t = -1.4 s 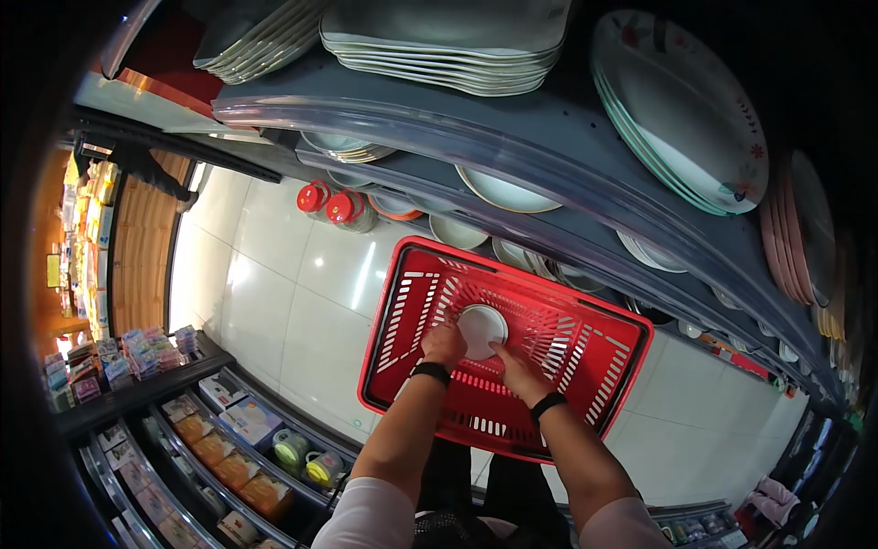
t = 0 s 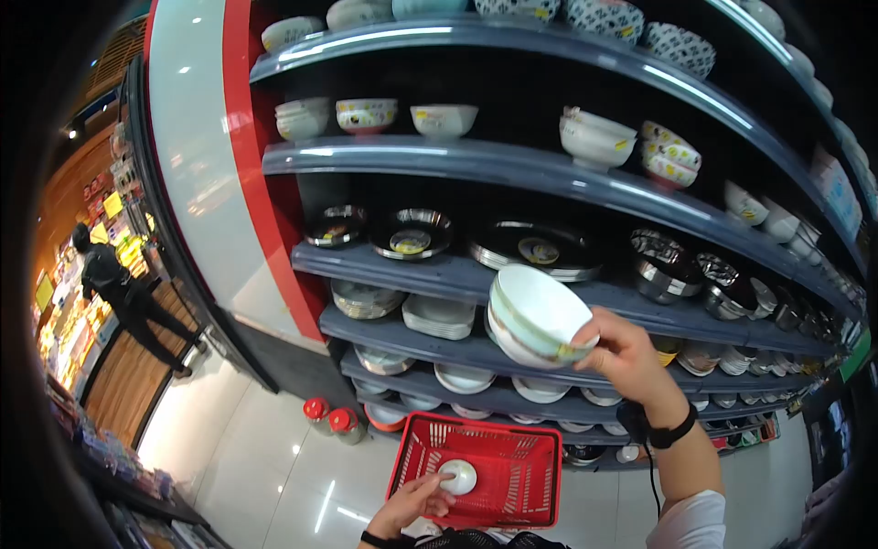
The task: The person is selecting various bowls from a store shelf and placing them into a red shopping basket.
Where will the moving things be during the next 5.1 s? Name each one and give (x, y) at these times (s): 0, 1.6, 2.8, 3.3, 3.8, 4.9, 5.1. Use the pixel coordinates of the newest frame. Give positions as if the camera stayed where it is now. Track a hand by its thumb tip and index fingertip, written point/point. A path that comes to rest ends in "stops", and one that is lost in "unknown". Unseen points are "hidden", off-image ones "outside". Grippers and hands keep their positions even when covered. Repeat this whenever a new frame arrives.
stack of white patterned bowls: (539, 318) (422, 100) hidden hidden hidden (446, 97) (446, 97)
green ribbed bowl with white floral interior: (458, 478) (458, 478) (458, 478) (450, 485) (505, 464) (570, 176) (603, 166)
left hand: (434, 476)/(450, 476) (359, 472)/(369, 472) (447, 468)/(431, 456) (439, 489)/(435, 486) (490, 472)/(494, 468) (399, 498)/(405, 497) (401, 496)/(408, 494)
right hand: (571, 363)/(575, 347) (440, 101)/(460, 90) (504, 489)/(504, 487) (531, 506)/(532, 503) (540, 474)/(532, 454) (623, 213)/(628, 196) (652, 197)/(655, 183)

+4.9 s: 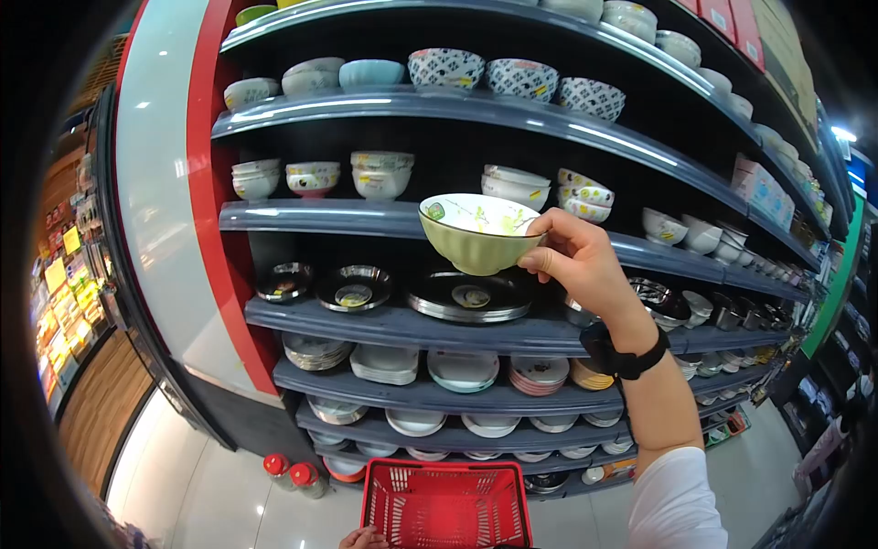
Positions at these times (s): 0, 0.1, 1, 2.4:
green ribbed bowl with white floral interior: (480, 232) (509, 220) (437, 161) (459, 188)
right hand: (523, 257)/(527, 243) (549, 240)/(552, 229) (449, 165)/(457, 169) (549, 184)/(565, 160)

